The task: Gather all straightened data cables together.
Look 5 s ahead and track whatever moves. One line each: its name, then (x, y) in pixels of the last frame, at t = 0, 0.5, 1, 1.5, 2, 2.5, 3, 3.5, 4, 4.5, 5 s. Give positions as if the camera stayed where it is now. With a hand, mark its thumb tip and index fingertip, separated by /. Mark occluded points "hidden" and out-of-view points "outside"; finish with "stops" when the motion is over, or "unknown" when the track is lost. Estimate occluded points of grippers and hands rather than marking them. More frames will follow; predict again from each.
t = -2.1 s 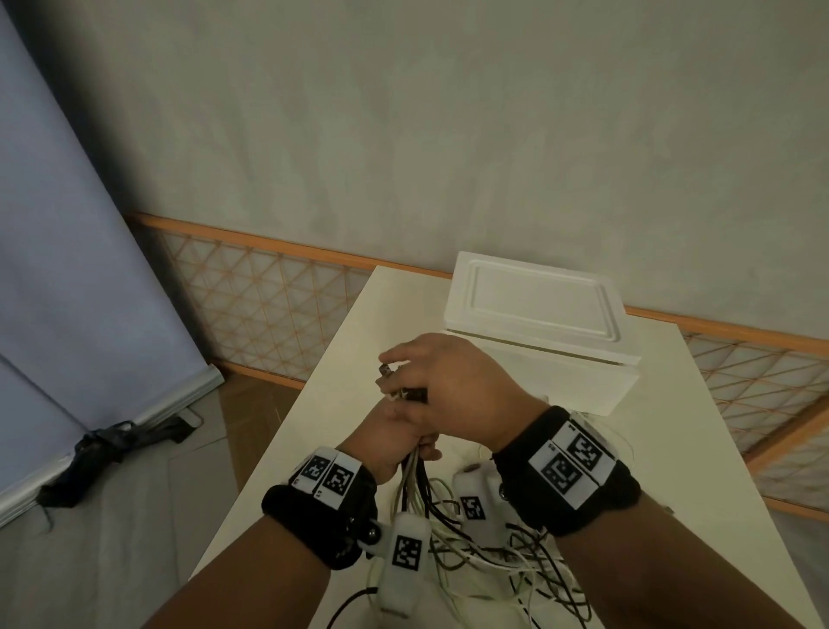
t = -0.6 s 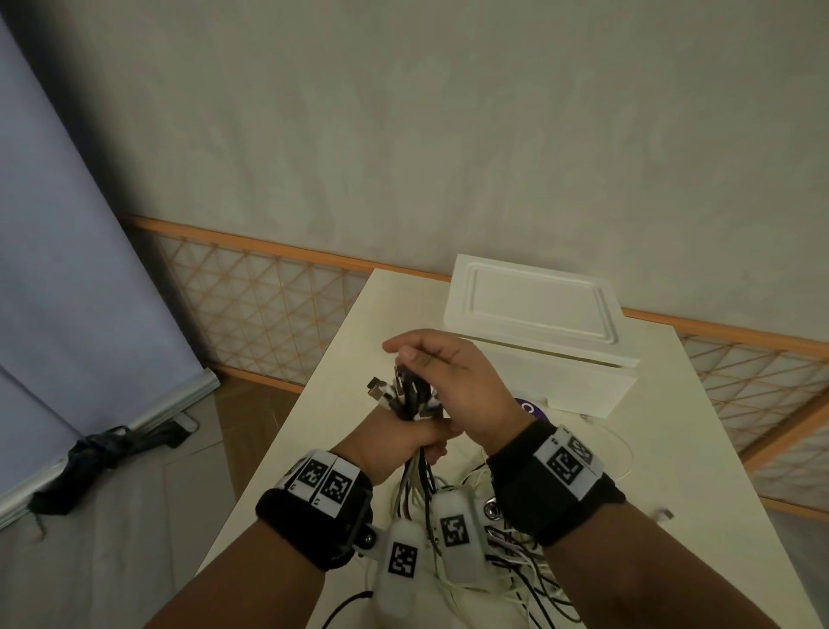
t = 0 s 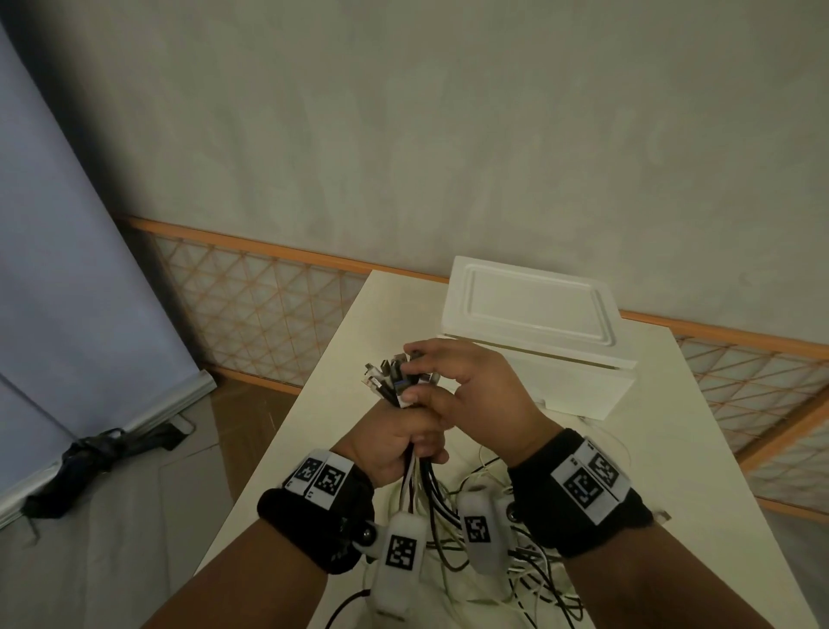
bundle of black and white data cables: (420, 480) (419, 483) (419, 472) (417, 429) (416, 426) (409, 426) (428, 420) (440, 415) (498, 366) (505, 394) (494, 378)
left hand: (449, 426)/(438, 422) (456, 444)/(444, 437) (451, 396)/(448, 414) (428, 371)/(422, 401) (358, 346)/(393, 356) (407, 387)/(398, 385) (369, 362)/(362, 357) (452, 454)/(458, 416) (472, 380)/(473, 377) (500, 409)/(497, 397) (463, 388)/(463, 397)
right hand: (406, 390)/(398, 362) (409, 362)/(411, 365) (399, 349)/(388, 312) (398, 446)/(397, 431) (413, 454)/(423, 460) (412, 455)/(428, 466) (434, 442)/(441, 454) (438, 431)/(447, 430) (466, 417)/(430, 433) (444, 413)/(427, 393) (431, 432)/(414, 439)

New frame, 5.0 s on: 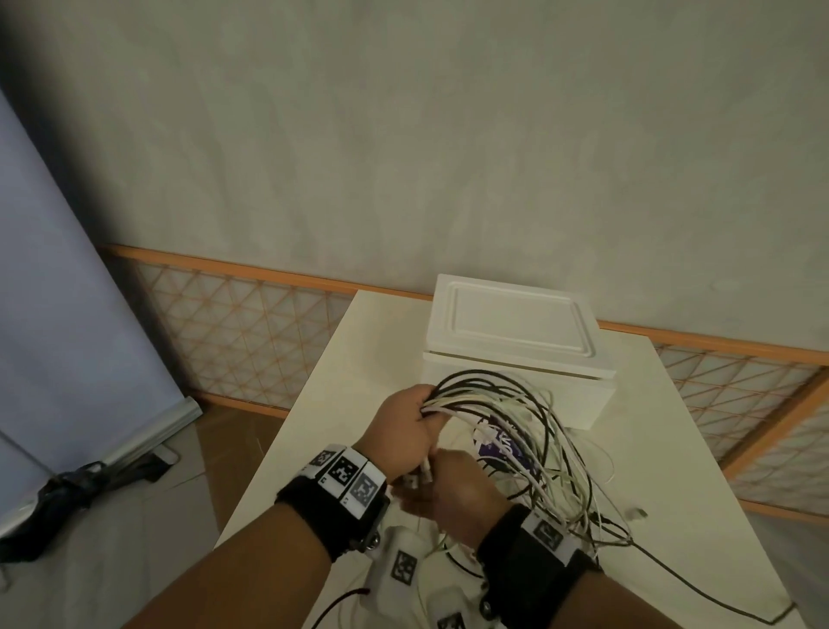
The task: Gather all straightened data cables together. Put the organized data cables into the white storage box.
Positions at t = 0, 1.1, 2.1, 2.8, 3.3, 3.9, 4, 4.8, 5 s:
bundle of black and white data cables: (477, 393) (421, 432) (428, 422) (439, 431) (432, 432) (443, 431) (446, 418) (474, 409) (469, 414)
left hand: (446, 404)/(447, 413) (382, 438)/(383, 447) (463, 451)/(440, 467) (438, 435)/(424, 460) (426, 428)/(422, 440) (477, 458)/(458, 483) (482, 447)/(457, 476) (507, 461)/(558, 420) (492, 456)/(547, 426)
right hand: (417, 450)/(400, 457) (431, 444)/(460, 455) (425, 395)/(456, 400) (458, 428)/(436, 394) (448, 435)/(440, 423) (463, 447)/(449, 419) (448, 417)/(441, 400) unknown

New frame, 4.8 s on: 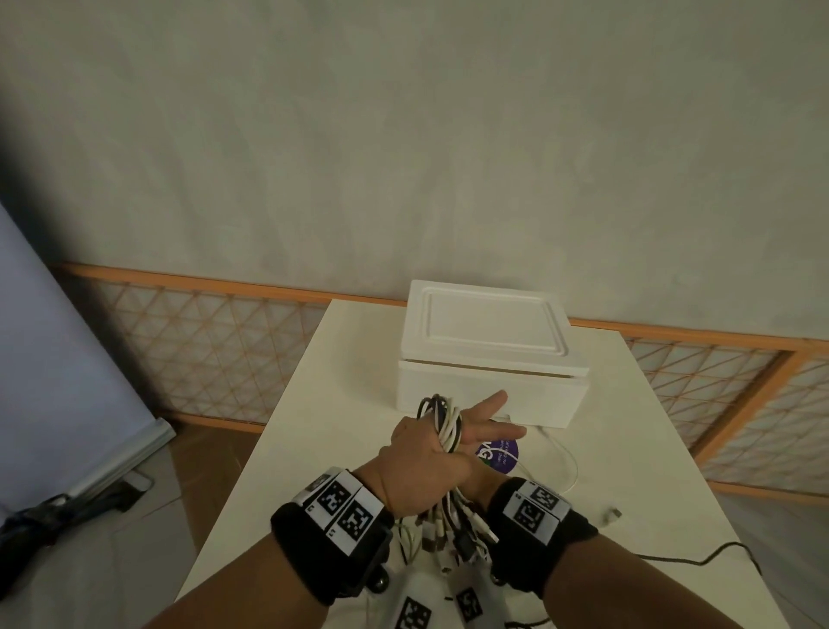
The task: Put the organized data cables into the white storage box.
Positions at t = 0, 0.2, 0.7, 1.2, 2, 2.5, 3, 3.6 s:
bundle of black and white data cables: (444, 421) (441, 426) (413, 427) (402, 450) (389, 428) (373, 416) (436, 448) (416, 458)
left hand: (480, 473)/(528, 427) (465, 468)/(518, 434) (423, 452)/(454, 400) (393, 479)/(399, 477) (408, 443)/(386, 429) (374, 418)/(363, 412) (441, 466)/(428, 459) (427, 477)/(412, 458)

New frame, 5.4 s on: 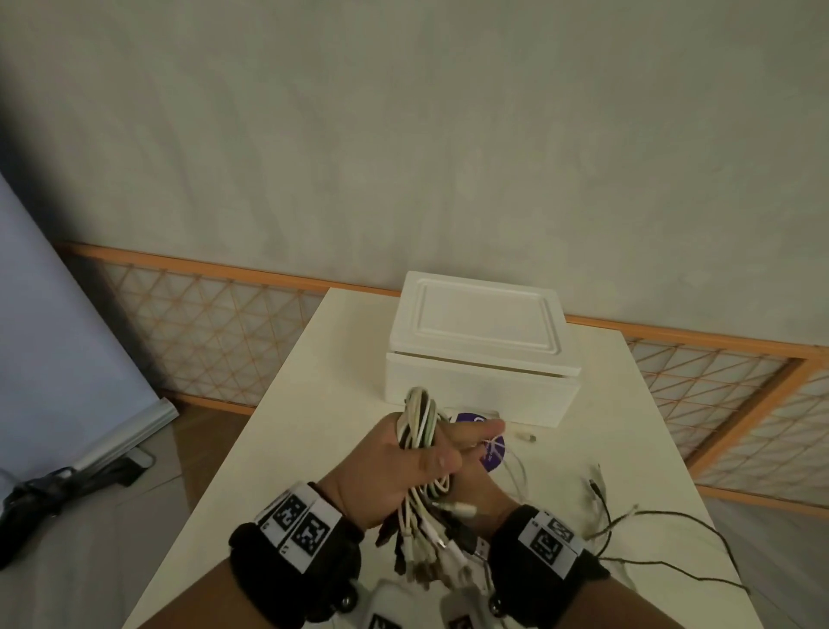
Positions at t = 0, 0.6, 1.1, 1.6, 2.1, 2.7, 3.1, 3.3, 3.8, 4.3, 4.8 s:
bundle of black and white data cables: (418, 425) (432, 435) (419, 419) (419, 428) (409, 437) (412, 457) (333, 422) (361, 431) (415, 449) (398, 427) (366, 412)
left hand: (480, 461)/(497, 444) (475, 487)/(491, 446) (464, 447)/(466, 379) (449, 451)/(456, 398) (440, 461)/(434, 422) (419, 490)/(407, 477) (325, 450)/(330, 443) (364, 457)/(359, 446) (424, 488)/(413, 482) (411, 456)/(387, 455) (386, 429)/(362, 437)

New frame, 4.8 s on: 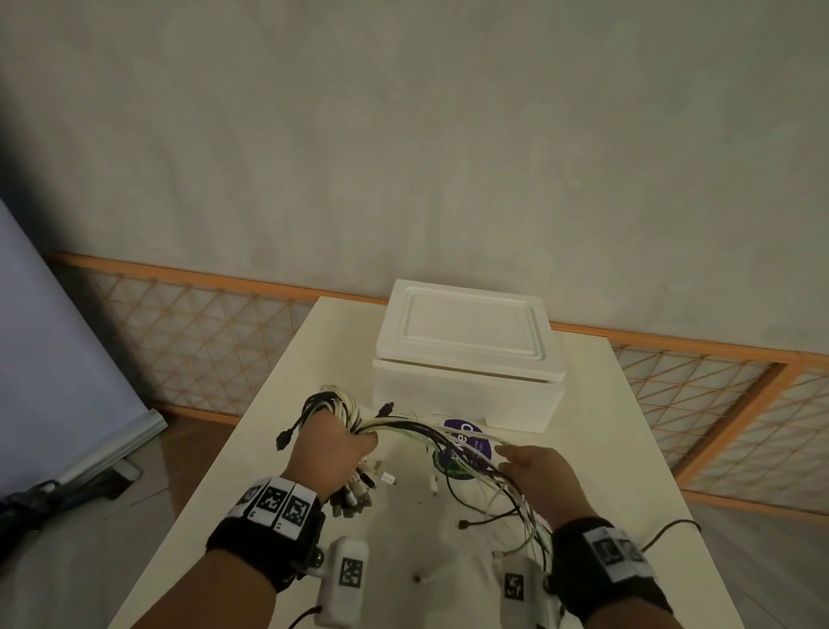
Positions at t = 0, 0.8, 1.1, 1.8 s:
bundle of black and white data cables: (350, 418) (318, 422) (294, 405) (343, 427)
left hand: (369, 434)/(344, 442) (335, 445)/(315, 451) (312, 422)/(293, 438) (361, 448)/(345, 450)
right hand: (498, 466)/(491, 456) (505, 512)/(518, 451) (505, 486)/(509, 473) (403, 479)/(405, 397)

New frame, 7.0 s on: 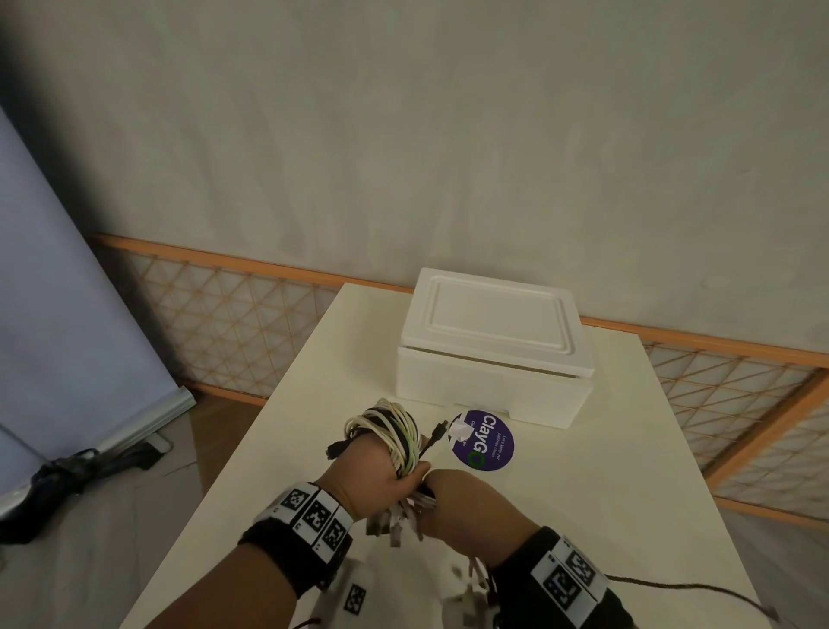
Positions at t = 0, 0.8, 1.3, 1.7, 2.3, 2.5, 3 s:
bundle of black and white data cables: hidden (398, 443) (396, 446) (357, 464) (349, 468) (358, 465) (376, 472)

